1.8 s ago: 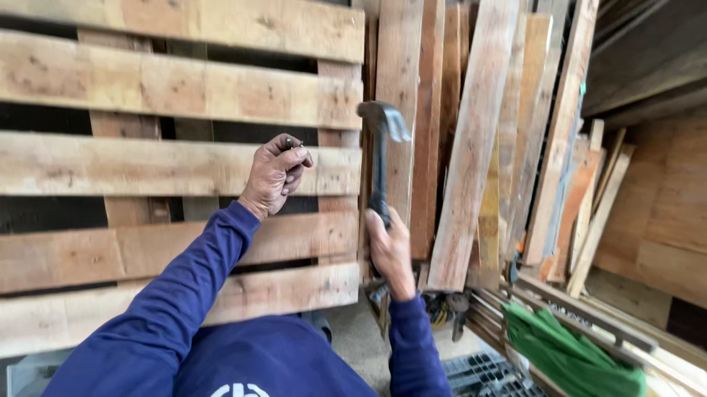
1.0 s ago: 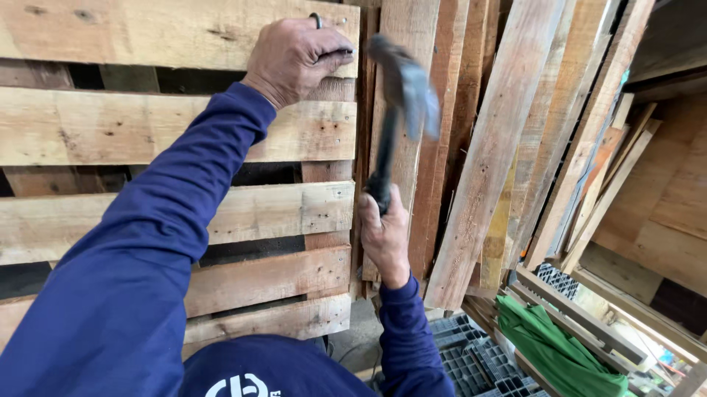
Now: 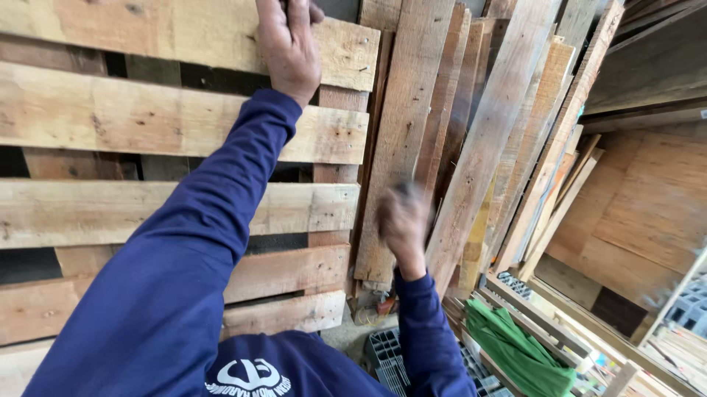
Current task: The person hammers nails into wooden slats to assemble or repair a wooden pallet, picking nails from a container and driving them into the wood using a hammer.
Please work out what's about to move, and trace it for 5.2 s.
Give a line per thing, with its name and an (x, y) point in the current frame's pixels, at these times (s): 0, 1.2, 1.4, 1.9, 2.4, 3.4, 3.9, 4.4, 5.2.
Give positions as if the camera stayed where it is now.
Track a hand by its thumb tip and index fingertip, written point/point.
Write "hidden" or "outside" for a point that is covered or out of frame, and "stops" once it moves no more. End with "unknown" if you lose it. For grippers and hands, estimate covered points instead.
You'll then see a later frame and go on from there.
claw hammer with black handle: (425, 171) (419, 137) (377, 133) (379, 130) (376, 133) (374, 122) (370, 132) (377, 213) (341, 383)
bunch of dark nails: hidden (304, 66) (311, 88) (328, 17) (333, 33) outside hidden hidden (329, 343)
left hand: outside (309, 32)/(313, 37) (332, 51)/(327, 49) (349, 26)/(349, 35) (347, 41)/(346, 36) outside outside unknown
right hand: (479, 224)/(486, 224) (389, 200)/(382, 197) (368, 190)/(368, 193) (363, 191)/(362, 197) (363, 189)/(361, 193) (380, 191)/(380, 184) (366, 195)/(367, 191) (365, 263)/(362, 261) outside

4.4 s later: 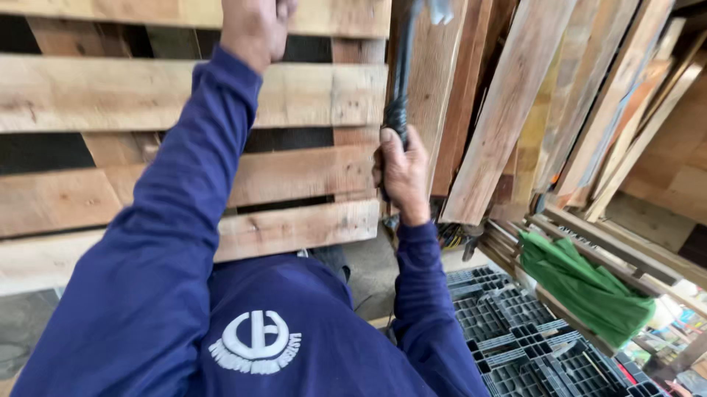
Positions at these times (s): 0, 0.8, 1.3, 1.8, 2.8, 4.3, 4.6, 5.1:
claw hammer with black handle: (402, 72) (379, 290) (373, 282) (379, 286) (371, 280) (420, 353) (371, 331) (356, 316)
bunch of dark nails: hidden (359, 238) (363, 237) (337, 205) (329, 214) (333, 239) (314, 227) (299, 222)
right hand: (391, 135)/(388, 138) (352, 314)/(348, 305) (354, 318)/(351, 314) (374, 320)/(370, 323) (357, 315)/(353, 315) outside/(370, 380) (355, 360)/(350, 347) (349, 351)/(352, 348)

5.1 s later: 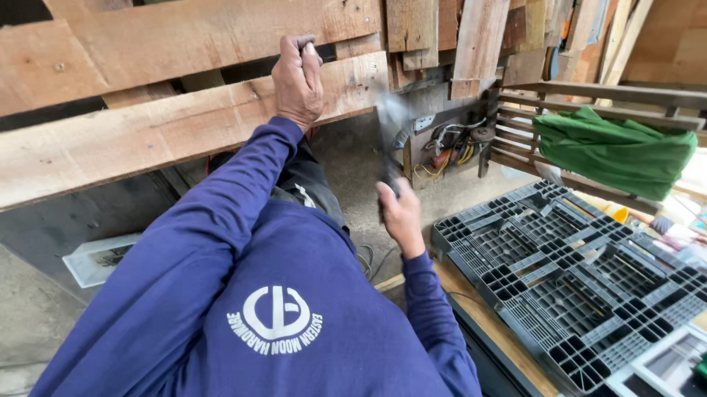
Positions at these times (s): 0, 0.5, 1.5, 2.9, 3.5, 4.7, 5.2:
claw hammer with black handle: (389, 152) (373, 137) (308, 101) outside outside outside outside
bunch of dark nails: (302, 49) (306, 43) (207, 125) outside outside outside outside
left hand: (307, 42)/(307, 37) (312, 39)/(314, 30) (176, 100)/(185, 98) outside outside outside outside
right hand: (389, 193)/(392, 194) (375, 173)/(369, 184) (337, 147)/(351, 152) outside outside outside outside

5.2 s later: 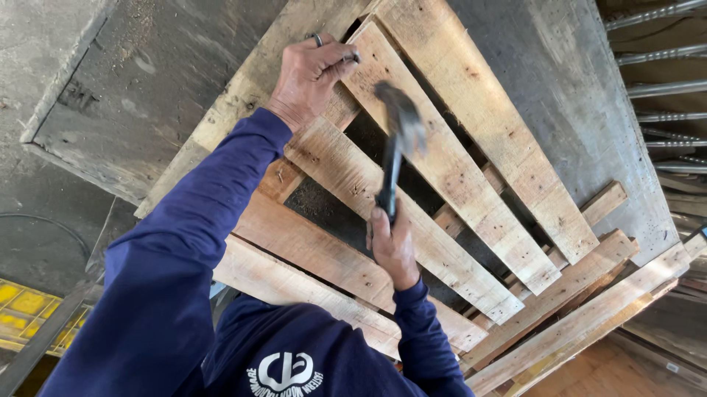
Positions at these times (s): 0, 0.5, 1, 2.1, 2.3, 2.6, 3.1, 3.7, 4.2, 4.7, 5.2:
claw hammer with black handle: (393, 160) (394, 133) (390, 133) (433, 123) (436, 126) (426, 144) (384, 166) (385, 165) (372, 164) (379, 151) (386, 156)
bunch of dark nails: (341, 61) (342, 64) (340, 66) (348, 20) (353, 21) (345, 26) (344, 25) (326, 48) (306, 81) (307, 78) (309, 74)
left hand: (354, 61)/(355, 51) (355, 66)/(356, 58) (352, 63)/(356, 59) (372, 35)/(375, 18) (373, 35)/(368, 31) (367, 30)/(365, 29) (363, 34)/(360, 30) (351, 51)/(343, 51) (325, 76)/(323, 77) (359, 86)/(358, 78) (326, 71)/(327, 66)
right hand: (377, 206)/(375, 206) (376, 200)/(377, 198) (385, 199)/(379, 198) (395, 173)/(397, 180) (397, 175)/(399, 182) (387, 190)/(390, 193) (365, 209)/(369, 211) (365, 207)/(369, 209) (363, 210)/(372, 211) (375, 211)/(387, 199) (369, 210)/(373, 210)

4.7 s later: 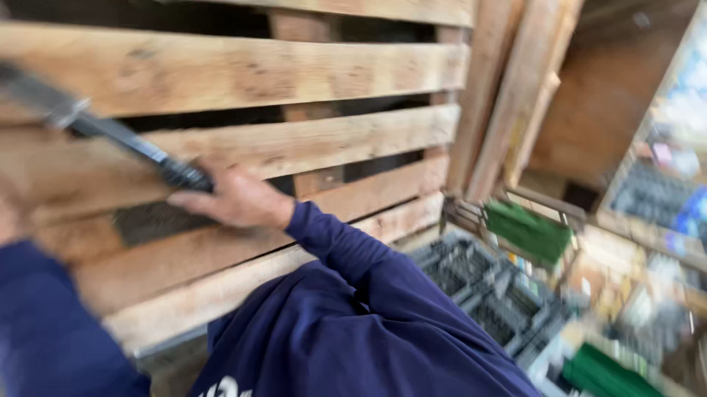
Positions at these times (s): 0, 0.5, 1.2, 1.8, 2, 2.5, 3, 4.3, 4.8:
claw hammer with black handle: (116, 135) (122, 135) (283, 363) (16, 175) (138, 178) (73, 32) (109, 90) outside outside
left hand: (7, 80)/(2, 69) outside outside outside outside outside outside outside outside
right hand: (185, 195)/(200, 163) (176, 202)/(191, 191) (181, 318)/(119, 280) (79, 214)/(112, 198) (187, 246)/(121, 161) (172, 182)/(172, 158) (184, 212)/(187, 180) (105, 207)/(112, 171) (140, 150)/(141, 119)

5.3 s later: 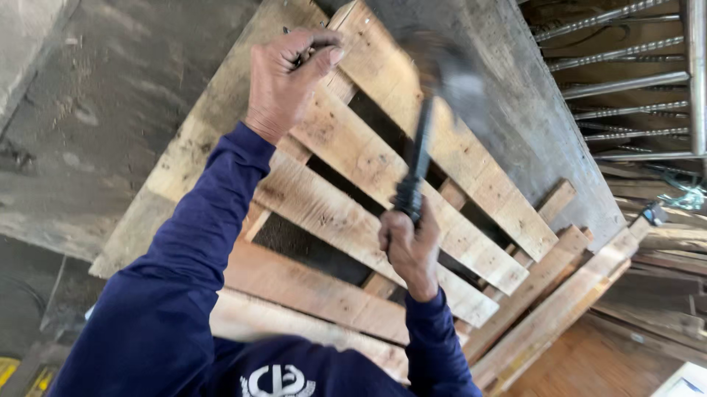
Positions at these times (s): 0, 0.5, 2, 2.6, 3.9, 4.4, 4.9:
claw hammer with black handle: (424, 135) (433, 113) (623, 249) (424, 140) (607, 237) (543, 185) (458, 177)
bunch of dark nails: (304, 55) (335, 47) (281, 29) (325, 48) (313, 26) (297, 15) (295, 19)
left hand: (335, 58)/(336, 47) (354, 34)/(351, 32) (262, 12)/(275, 27) (322, 23)/(329, 14) (317, 19)/outside (304, 7)/outside (301, 3)/(308, 9)
right hand: (393, 214)/(391, 207) (403, 190)/(396, 181) (491, 223)/(480, 183) (414, 190)/(406, 195) (515, 230)/(479, 207) (474, 187)/(484, 159) (430, 181)/(417, 170)

